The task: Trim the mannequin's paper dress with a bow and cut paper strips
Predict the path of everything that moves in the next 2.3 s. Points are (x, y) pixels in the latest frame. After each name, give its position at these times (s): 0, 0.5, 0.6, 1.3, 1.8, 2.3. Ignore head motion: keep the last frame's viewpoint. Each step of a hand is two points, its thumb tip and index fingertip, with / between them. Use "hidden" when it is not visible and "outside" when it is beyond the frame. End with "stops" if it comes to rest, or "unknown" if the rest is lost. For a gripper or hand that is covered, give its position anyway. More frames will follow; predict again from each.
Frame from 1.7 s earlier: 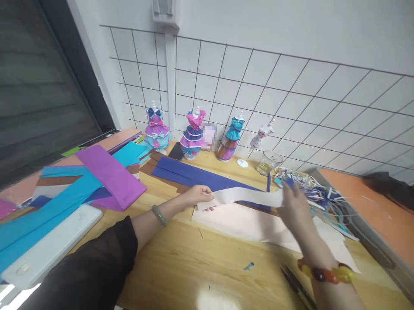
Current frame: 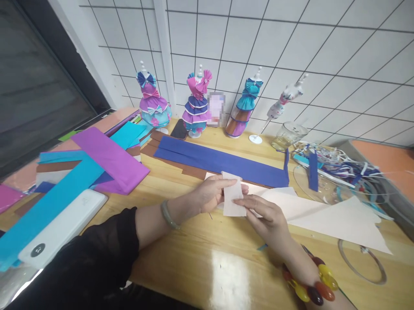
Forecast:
small pale pink paper piece: (234, 196) (233, 186) (235, 189) stops
left hand: (238, 181)/(243, 183) (239, 180)/(244, 183) (240, 181)/(244, 183) (241, 184)/(243, 188) (242, 190)/(241, 190) (243, 190)/(244, 187)
right hand: (245, 207)/(234, 202) (241, 203)/(237, 208) (241, 200)/(240, 209) (239, 197)/(241, 208) (239, 197)/(241, 207) (247, 190)/(243, 200)

